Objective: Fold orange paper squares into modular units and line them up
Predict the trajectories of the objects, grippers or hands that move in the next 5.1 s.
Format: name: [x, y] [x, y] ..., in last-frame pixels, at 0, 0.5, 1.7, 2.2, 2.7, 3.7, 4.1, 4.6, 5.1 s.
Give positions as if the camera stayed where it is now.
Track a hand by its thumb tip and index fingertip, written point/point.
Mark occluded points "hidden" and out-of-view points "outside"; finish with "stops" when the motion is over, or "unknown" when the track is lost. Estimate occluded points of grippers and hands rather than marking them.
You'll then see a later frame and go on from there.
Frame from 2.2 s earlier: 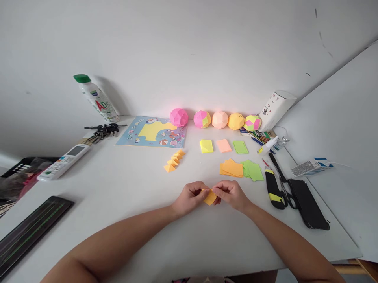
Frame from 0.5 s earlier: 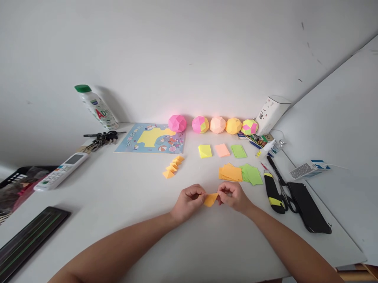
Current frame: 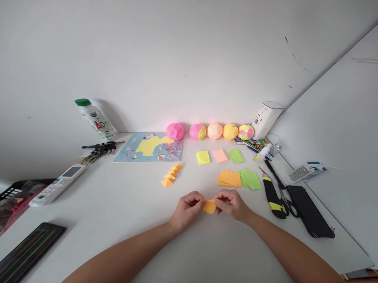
folded orange paper square: [209, 207] [207, 206] [212, 208] [211, 208] [211, 208] [210, 209] [210, 210] [208, 199] [210, 208]
left hand: [206, 200]/[204, 207] [200, 193]/[202, 199] [208, 205]/[211, 200] [207, 204]/[210, 200] [208, 202]/[209, 200] [207, 201]/[208, 200] [208, 203]/[211, 202] [204, 196]/[205, 195] [208, 202]/[207, 203]
right hand: [214, 201]/[214, 205] [216, 199]/[214, 202] [215, 199]/[211, 197] [214, 201]/[210, 199] [214, 202]/[210, 200] [214, 200]/[212, 199] [213, 200]/[210, 198] [212, 207]/[210, 201] [211, 203]/[215, 205]

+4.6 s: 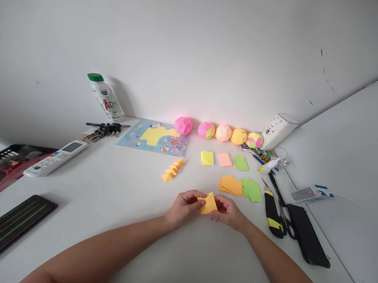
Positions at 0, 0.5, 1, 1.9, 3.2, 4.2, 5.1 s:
folded orange paper square: [209, 204] [210, 214] [207, 206] [207, 203] [208, 206] stops
left hand: [205, 200]/[206, 199] [209, 208]/[207, 209] [206, 209]/[209, 202] [206, 208]/[211, 196] [208, 206]/[212, 205] [208, 208]/[212, 208] [207, 208]/[211, 212]
right hand: [211, 213]/[209, 206] [211, 209]/[214, 211] [209, 210]/[214, 212] [211, 206]/[216, 214] [213, 205]/[212, 210] [213, 205]/[212, 201] [213, 204]/[214, 202]

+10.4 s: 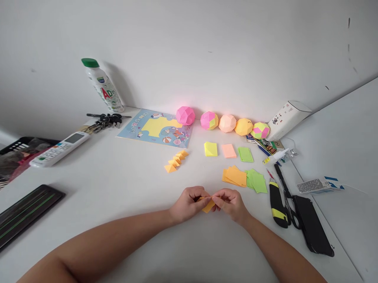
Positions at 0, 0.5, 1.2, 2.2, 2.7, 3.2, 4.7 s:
folded orange paper square: [209, 205] [207, 205] [212, 204] [212, 196] [211, 200] [212, 202] [210, 197]
left hand: [211, 198]/[212, 206] [212, 198]/[209, 204] [211, 199]/[207, 203] [210, 190]/[205, 196] [210, 192]/[208, 200] [214, 205]/[212, 194] [211, 199]/[216, 197]
right hand: [214, 198]/[213, 202] [214, 199]/[213, 202] [215, 199]/[217, 202] [222, 187]/[222, 193] [216, 195]/[216, 196] [215, 196]/[213, 195] [216, 196]/[217, 193]

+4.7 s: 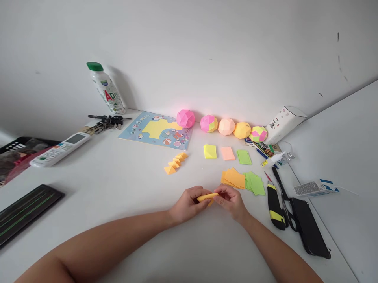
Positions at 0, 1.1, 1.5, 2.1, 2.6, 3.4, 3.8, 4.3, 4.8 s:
folded orange paper square: [209, 198] [210, 201] [208, 203] [211, 203] stops
left hand: [210, 200]/[215, 198] [210, 201]/[213, 206] [211, 203]/[211, 208] [211, 198]/[207, 201] [210, 196]/[204, 200] [209, 193]/[205, 198] [207, 193]/[207, 196] [209, 193]/[206, 197] [205, 190]/[203, 196]
right hand: [215, 197]/[215, 195] [216, 197]/[215, 199] [214, 201]/[212, 200] [214, 199]/[209, 198] [213, 200]/[208, 200] [214, 199]/[209, 198] stops

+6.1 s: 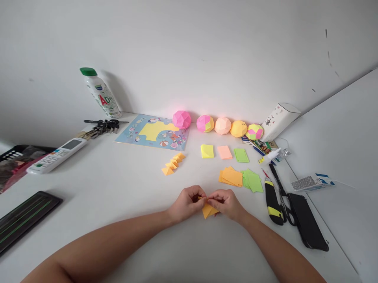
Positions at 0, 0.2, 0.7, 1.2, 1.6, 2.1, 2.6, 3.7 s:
folded orange paper square: [209, 209] [209, 207] [209, 203] [205, 202] [209, 202] [213, 197] [208, 197] [208, 197]
left hand: [206, 200]/[203, 202] [205, 197]/[201, 199] [206, 196]/[201, 198] [207, 197]/[203, 199] [205, 194]/[201, 198] [202, 187]/[199, 194] [205, 191]/[203, 186] [206, 196]/[207, 190]
right hand: [209, 202]/[208, 203] [210, 200]/[210, 202] [214, 196]/[215, 200] [212, 198]/[212, 202] [216, 197]/[217, 202] [221, 193]/[223, 198] [214, 196]/[214, 194] [216, 193]/[214, 191]

